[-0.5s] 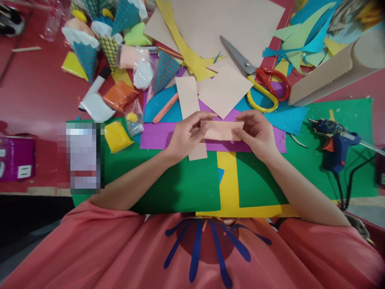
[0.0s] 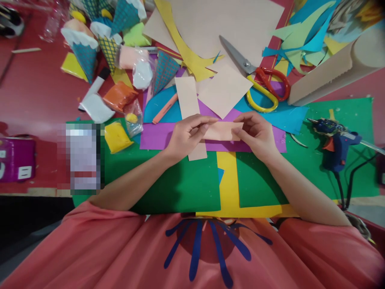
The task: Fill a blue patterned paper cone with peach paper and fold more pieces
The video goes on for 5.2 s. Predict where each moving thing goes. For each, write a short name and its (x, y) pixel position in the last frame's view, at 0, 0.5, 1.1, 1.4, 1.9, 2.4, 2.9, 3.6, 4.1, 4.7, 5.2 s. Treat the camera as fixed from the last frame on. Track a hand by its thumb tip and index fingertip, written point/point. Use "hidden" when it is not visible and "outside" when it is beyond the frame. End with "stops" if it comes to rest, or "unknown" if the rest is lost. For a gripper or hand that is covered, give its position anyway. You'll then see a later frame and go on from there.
folded peach paper piece: (223, 132) (225, 149) (223, 146) (221, 140) (223, 133) (221, 136) (220, 138) (220, 140) (220, 140) (224, 129) (225, 127)
left hand: (212, 123)/(218, 121) (214, 139)/(224, 136) (219, 133)/(219, 122) (220, 137)/(217, 114) (219, 132)/(214, 113) (217, 130)/(211, 113) (215, 128)/(209, 111) (213, 122)/(210, 121) (212, 121)/(207, 118) (217, 129)/(207, 137) (221, 129)/(207, 138)
right hand: (231, 128)/(236, 124) (225, 142)/(225, 145) (226, 142)/(229, 146) (226, 140)/(232, 145) (228, 135)/(235, 139) (226, 137)/(232, 142) (224, 139)/(231, 144) (226, 140)/(231, 145) (225, 139)/(232, 144) (228, 132)/(234, 138) (230, 128)/(236, 135)

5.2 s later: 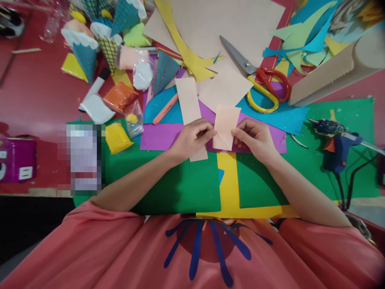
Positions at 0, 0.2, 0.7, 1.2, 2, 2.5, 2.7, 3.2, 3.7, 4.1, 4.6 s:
left hand: (222, 130)/(207, 139) (221, 130)/(207, 138) (224, 135)/(208, 142) (223, 133)/(207, 141) (219, 134)/(206, 142) (216, 135)/(215, 131) (217, 134)/(218, 134) (214, 135)/(222, 120) (219, 140)/(226, 110) (220, 139)/(224, 130) (219, 142)/(226, 122)

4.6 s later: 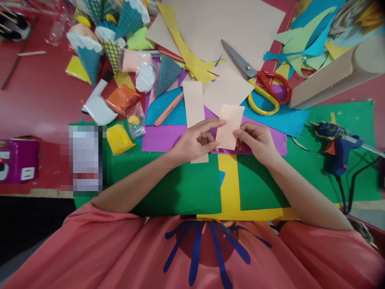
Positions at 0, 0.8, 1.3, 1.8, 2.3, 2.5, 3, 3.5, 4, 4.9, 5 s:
folded peach paper piece: (229, 127) (220, 140) (220, 141) (221, 140) (222, 136) (226, 132) (223, 136) (226, 136) (225, 140) (224, 132) (224, 128)
left hand: (220, 144)/(228, 124) (221, 130)/(208, 139) (218, 127)/(203, 140) (218, 125)/(207, 142) (217, 126)/(207, 142) (215, 122)/(211, 132) (212, 121)/(208, 123) (216, 136)/(217, 121) (216, 138)/(214, 137) (213, 127)/(212, 136) (218, 131)/(217, 129)
right hand: (233, 130)/(238, 140) (224, 143)/(232, 150) (225, 142)/(233, 150) (226, 140)/(233, 149) (227, 138)/(235, 148) (230, 135)/(236, 144) (227, 138)/(235, 147) (226, 141)/(238, 147) (228, 140)/(237, 149) (238, 126)/(240, 137) (239, 125)/(240, 136)

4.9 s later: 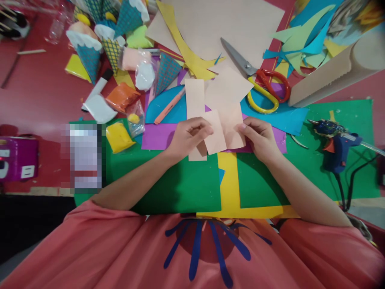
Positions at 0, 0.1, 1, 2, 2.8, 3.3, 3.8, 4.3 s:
folded peach paper piece: (223, 130) (223, 126) (220, 127) (221, 131) (223, 138) stops
left hand: (212, 125)/(211, 134) (217, 129)/(216, 127) (210, 128)/(216, 112) (218, 135)/(218, 119) (218, 134)/(220, 126) (219, 133)/(220, 124) (219, 133)/(221, 127) (217, 133)/(220, 129)
right hand: (237, 123)/(239, 135) (238, 122)/(240, 133) (230, 138)/(222, 132) (227, 135)/(238, 134) (227, 136)/(227, 131) stops

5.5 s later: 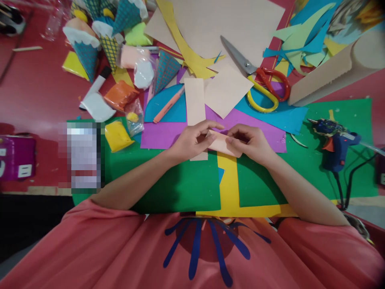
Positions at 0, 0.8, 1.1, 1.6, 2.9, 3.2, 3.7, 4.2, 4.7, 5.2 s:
folded peach paper piece: (223, 144) (224, 148) (223, 146) (222, 135) (221, 136) (221, 137) (220, 139) (219, 140) (222, 136) (223, 132)
left hand: (219, 136)/(222, 129) (218, 136)/(225, 137) (220, 138)/(224, 121) (221, 137)/(217, 108) (217, 128)/(213, 113) (215, 128)/(211, 111) (212, 126)/(208, 110) (213, 123)/(208, 110) (217, 126)/(209, 122) (220, 131)/(207, 139)

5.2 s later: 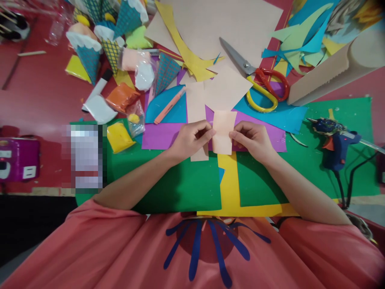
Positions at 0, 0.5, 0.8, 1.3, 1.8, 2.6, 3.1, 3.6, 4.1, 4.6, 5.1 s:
folded peach paper piece: (223, 132) (224, 132) (223, 132) (223, 132) (223, 132) (222, 130) (221, 127) (221, 126) (220, 122) stops

